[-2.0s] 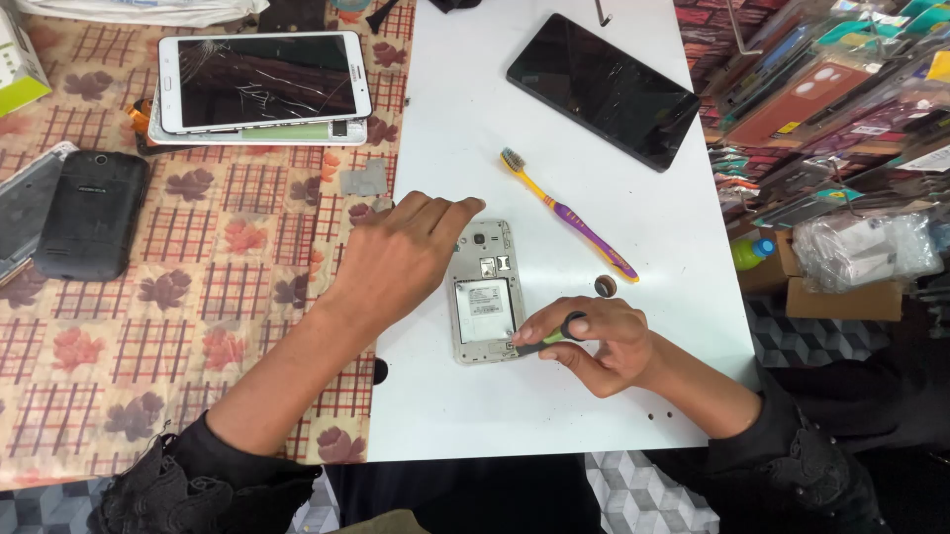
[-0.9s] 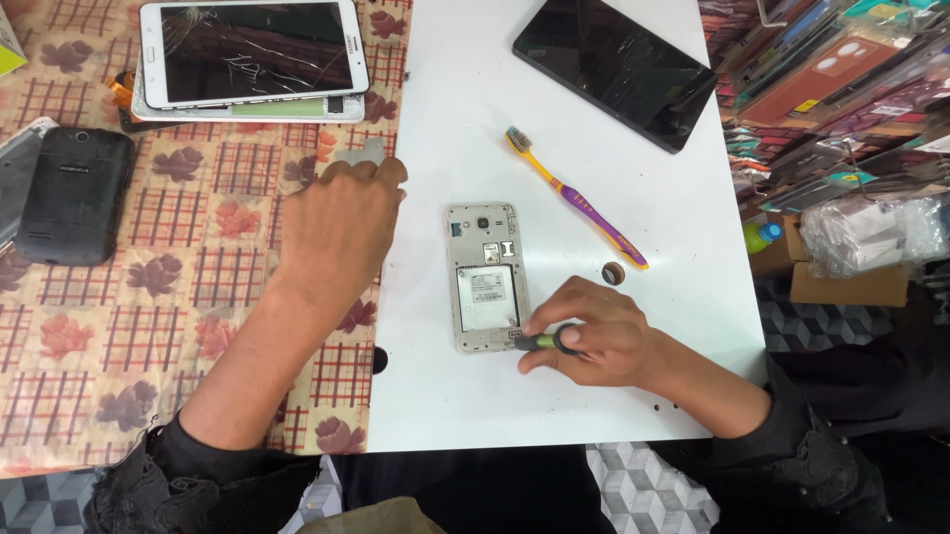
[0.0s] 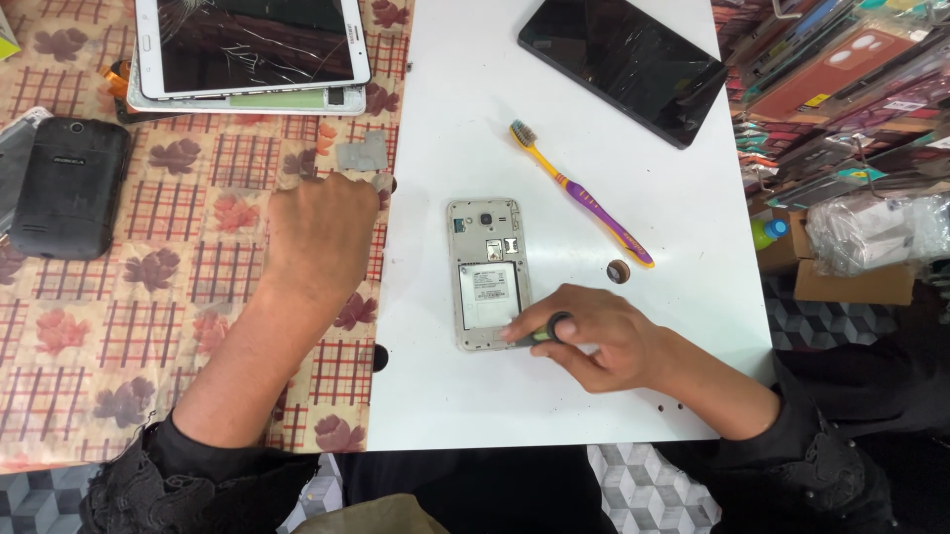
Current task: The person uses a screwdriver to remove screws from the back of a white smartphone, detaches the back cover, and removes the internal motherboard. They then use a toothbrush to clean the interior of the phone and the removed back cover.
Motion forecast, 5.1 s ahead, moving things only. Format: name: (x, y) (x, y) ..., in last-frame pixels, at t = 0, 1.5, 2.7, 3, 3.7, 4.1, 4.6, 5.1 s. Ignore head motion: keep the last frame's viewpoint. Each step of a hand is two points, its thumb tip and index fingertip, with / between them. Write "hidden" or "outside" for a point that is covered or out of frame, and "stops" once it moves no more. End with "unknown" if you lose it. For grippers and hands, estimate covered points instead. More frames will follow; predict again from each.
green and black screwdriver: (540, 334) (544, 324) (546, 339) (543, 345) (550, 335) (637, 306) (644, 325) (641, 335)
left hand: (331, 231)/(342, 230) (454, 243)/(452, 237) (484, 303)/(484, 296) (482, 307)/(486, 298) (485, 314)/(490, 311) (509, 321)/(509, 316) stops
right hand: (531, 354)/(545, 316) (520, 357)/(553, 300) (513, 365)/(554, 317) (517, 366)/(552, 330) (522, 363)/(569, 313) (581, 317)/(697, 291) (670, 348)/(604, 318) (730, 349)/(600, 332)

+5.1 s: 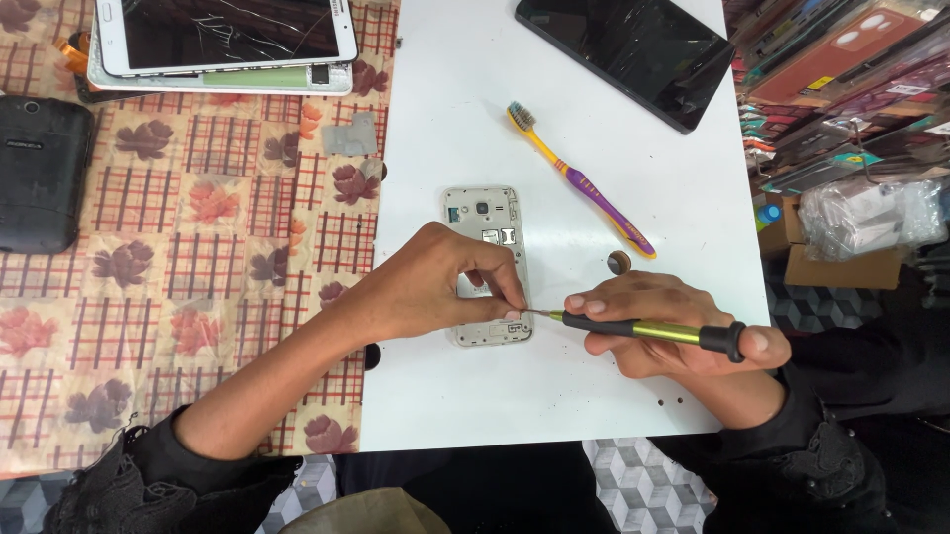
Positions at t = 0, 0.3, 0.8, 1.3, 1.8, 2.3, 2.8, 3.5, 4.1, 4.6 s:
green and black screwdriver: (646, 329) (631, 321) (576, 328) (560, 322) (568, 326) (556, 325) stops
left hand: (511, 320)/(508, 312) (504, 302)/(506, 295) (500, 289)/(503, 282) (499, 287)/(502, 280) (503, 287)/(505, 279) (502, 286)/(498, 280) (494, 273)/(511, 261) (501, 284)/(499, 272) (496, 274)/(511, 260) (492, 281)/(500, 272)
right hand: (738, 344)/(603, 325) (603, 335)/(691, 289) (548, 340)/(591, 309) (558, 343)/(562, 313) (540, 360)/(568, 305) (552, 343)/(553, 308) (532, 364)/(567, 300) (534, 361)/(565, 313) (534, 342)/(558, 302) (589, 320)/(569, 321)

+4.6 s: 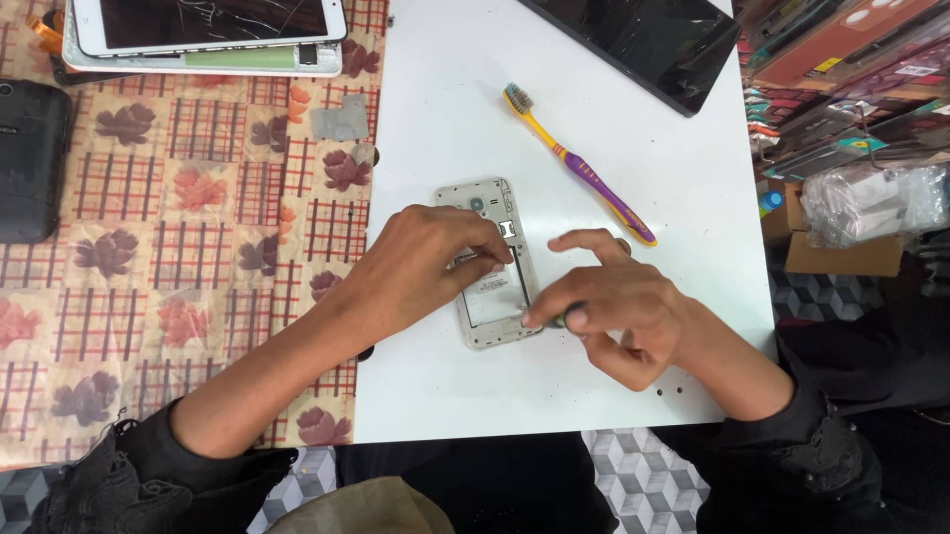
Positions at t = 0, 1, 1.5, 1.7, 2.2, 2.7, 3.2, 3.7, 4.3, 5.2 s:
green and black screwdriver: (561, 319) (572, 298) (648, 293) (661, 303) (650, 305) (639, 312) (558, 348) (553, 340) stops
left hand: (491, 268)/(499, 259) (474, 272)/(485, 272) (511, 288)/(517, 279) (519, 291)/(519, 277) (521, 298)/(535, 263) (523, 370)/(560, 213) (508, 319)/(510, 226) (472, 200)/(474, 180) (350, 174)/(344, 178) (340, 206)/(329, 197)
right hand: (590, 309)/(571, 311) (572, 334)/(580, 286) (675, 313)/(643, 281) (738, 317)/(646, 297) (725, 323)/(627, 295) (725, 321)/(610, 307) (527, 363)/(580, 351) (527, 359)/(586, 334) (527, 348)/(576, 302) (523, 353)/(568, 324)

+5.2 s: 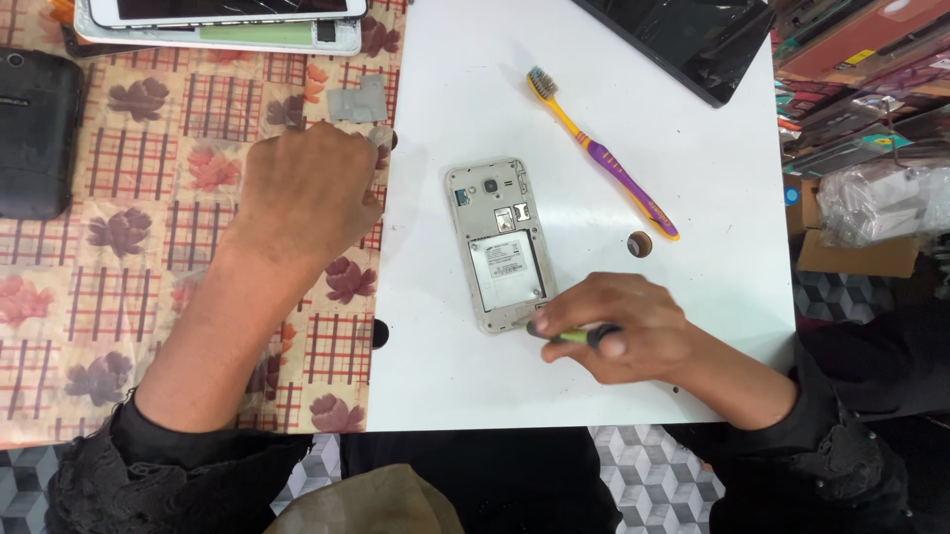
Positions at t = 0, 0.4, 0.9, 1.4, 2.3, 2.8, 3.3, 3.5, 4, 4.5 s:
green and black screwdriver: (573, 335) (571, 334) (559, 346) (564, 336) (564, 328) (561, 347) (567, 327) (763, 318) (674, 257) (630, 272)
left hand: (353, 195)/(341, 185) (445, 197)/(441, 188) (482, 266)/(507, 251) (485, 269)/(518, 254) (495, 275)/(518, 264) (489, 271)/(522, 252) (486, 270)/(521, 252) (481, 261)/(524, 249) (504, 235)/(517, 212) (510, 247)/(521, 220)
right hand: (536, 352)/(590, 328) (537, 359)/(602, 322) (555, 349)/(580, 347) (536, 347)/(585, 318) (552, 344)/(595, 325) (554, 361)/(534, 336) (529, 329)/(544, 304) (667, 337)/(697, 299) (601, 246)/(751, 256) (575, 288)/(615, 247)

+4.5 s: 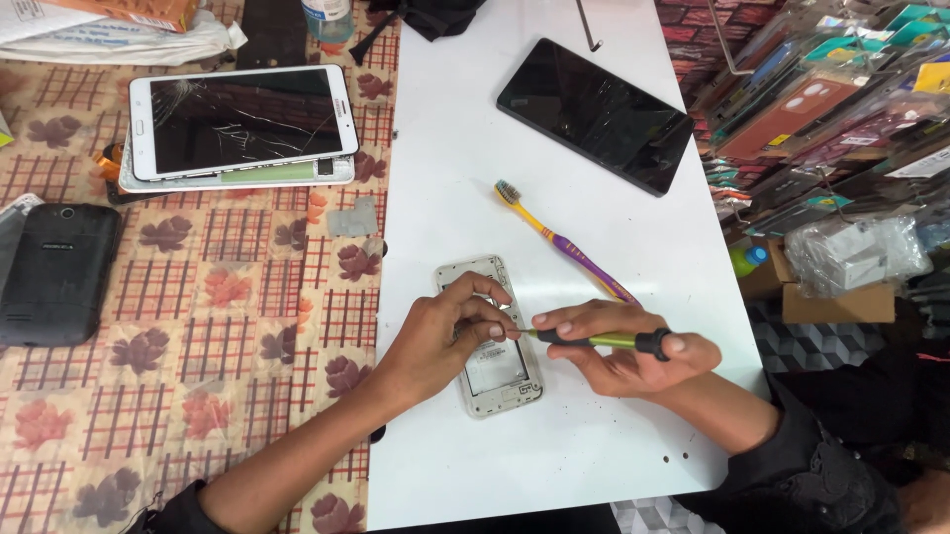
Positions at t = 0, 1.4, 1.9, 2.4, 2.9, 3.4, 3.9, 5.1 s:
green and black screwdriver: (601, 340) (558, 312) (550, 308) (553, 311) (550, 301) (548, 309) stops
left hand: (497, 329)/(503, 304) (486, 308)/(494, 304) (487, 312)/(492, 302) (380, 259)/(381, 252) (355, 300)/(354, 297) (343, 294)/(359, 289) (345, 299)/(356, 285) (458, 345)/(459, 325)
right hand: (558, 360)/(582, 320) (538, 332)/(578, 296) (538, 328)/(566, 290) (527, 338)/(563, 284) (538, 327)/(560, 277) (521, 339)/(557, 282) (539, 328)/(549, 283) (532, 335)/(550, 296)

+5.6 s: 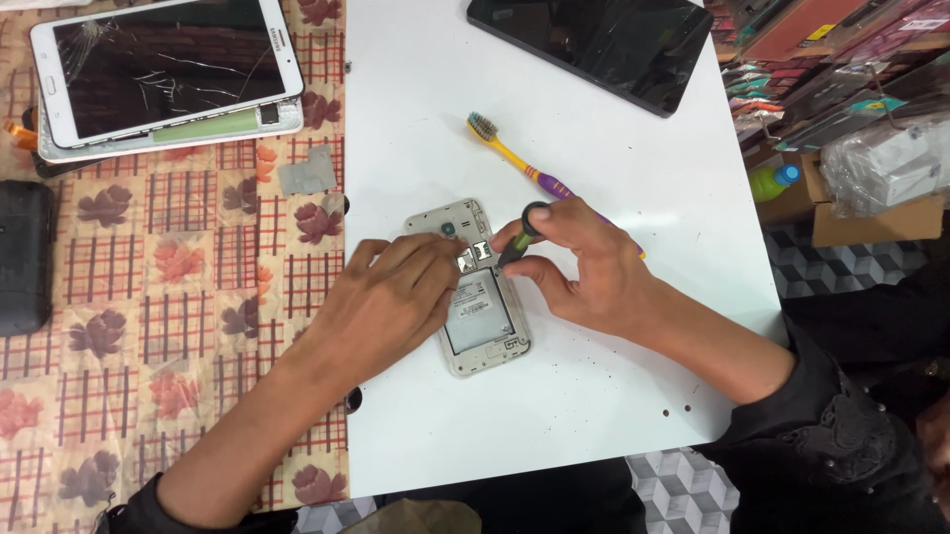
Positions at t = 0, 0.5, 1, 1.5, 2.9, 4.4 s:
green and black screwdriver: (520, 242) (598, 346) (586, 364) (596, 366) (573, 362) (480, 401)
white smartphone with open back: (468, 288) (458, 291) (458, 291) (458, 291) (453, 292) (475, 310)
left hand: (442, 299)/(444, 276) (464, 318)/(452, 307) (464, 318)/(452, 305) (464, 321)/(454, 305) (466, 305)/(475, 285) (466, 317)/(466, 284)
right hand: (509, 268)/(530, 203) (545, 379)/(544, 338) (670, 394)/(540, 349) (681, 392)/(549, 352) (628, 360)/(530, 358) (493, 400)/(474, 405)

